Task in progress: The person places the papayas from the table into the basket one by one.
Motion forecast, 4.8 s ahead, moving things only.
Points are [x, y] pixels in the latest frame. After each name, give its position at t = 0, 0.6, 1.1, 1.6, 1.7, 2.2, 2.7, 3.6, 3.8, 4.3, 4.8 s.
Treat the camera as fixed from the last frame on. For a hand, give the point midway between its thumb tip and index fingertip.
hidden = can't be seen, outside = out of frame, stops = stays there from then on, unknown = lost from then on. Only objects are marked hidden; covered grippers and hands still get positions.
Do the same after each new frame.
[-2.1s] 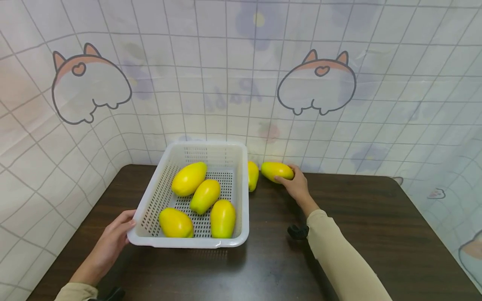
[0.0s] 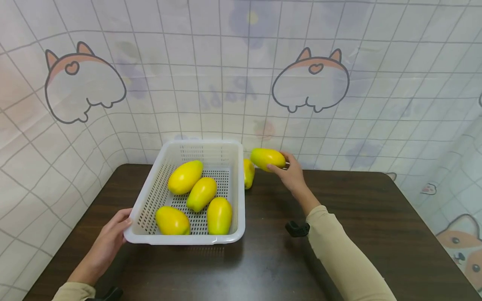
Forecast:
yellow-green papaya: [268, 160] [265, 158] [261, 157] [256, 155] [256, 155] [251, 156] [247, 157] [243, 159] [242, 159] [239, 159] [237, 159]

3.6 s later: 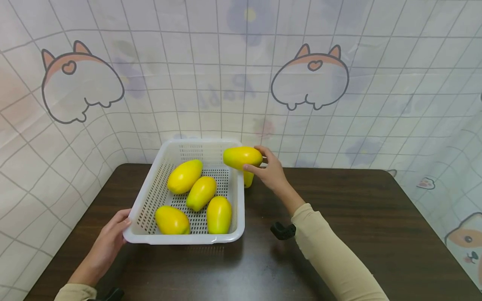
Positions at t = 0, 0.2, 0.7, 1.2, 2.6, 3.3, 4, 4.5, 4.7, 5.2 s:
yellow-green papaya: [242, 158] [241, 158] [238, 158] [236, 158] [212, 174] stops
right hand: [249, 155] [248, 155] [245, 155] [243, 154] [248, 157] [251, 161] [251, 166] [250, 170] stops

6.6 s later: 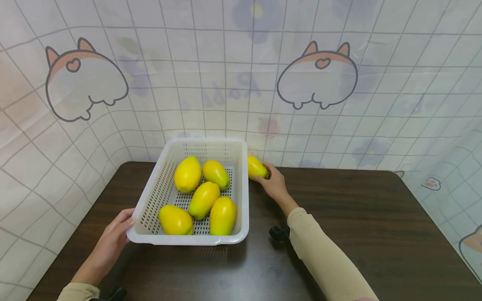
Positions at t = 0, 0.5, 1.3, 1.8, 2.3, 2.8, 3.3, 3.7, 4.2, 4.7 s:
yellow-green papaya: [255, 167] [258, 168] [261, 169] [263, 168] [264, 166] [266, 162] [264, 156] [261, 154] [255, 152] [249, 152]
right hand: [258, 169] [261, 168] [265, 168] [268, 167] [270, 165] [271, 162] [270, 157] [267, 155] [262, 152] [256, 153]

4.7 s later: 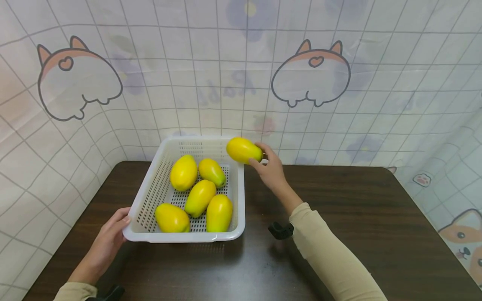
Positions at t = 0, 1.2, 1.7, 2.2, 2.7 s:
yellow-green papaya: [244, 150] [234, 150] [225, 158] stops

